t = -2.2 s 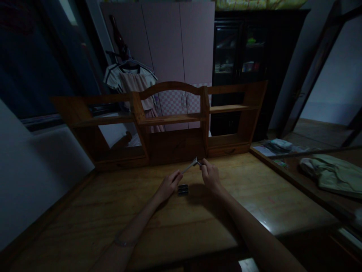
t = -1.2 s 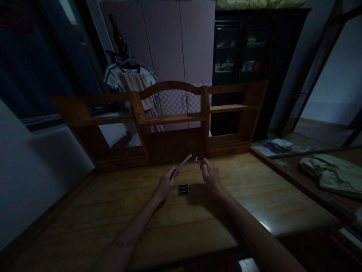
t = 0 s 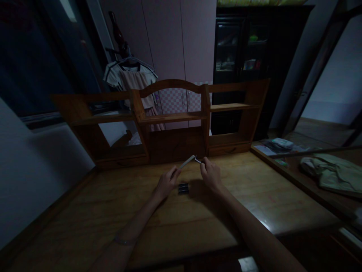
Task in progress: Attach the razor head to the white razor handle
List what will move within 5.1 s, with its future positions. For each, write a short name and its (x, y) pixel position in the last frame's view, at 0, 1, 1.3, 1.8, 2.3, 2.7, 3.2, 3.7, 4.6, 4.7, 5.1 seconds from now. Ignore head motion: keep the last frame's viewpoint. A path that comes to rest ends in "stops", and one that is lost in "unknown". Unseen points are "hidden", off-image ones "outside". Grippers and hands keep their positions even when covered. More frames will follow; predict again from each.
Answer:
white toothbrush-like stick: (186, 163) (184, 162) (186, 163) (183, 162) (183, 163) (187, 164) (184, 162) (179, 160) (185, 163) (181, 162) (186, 163)

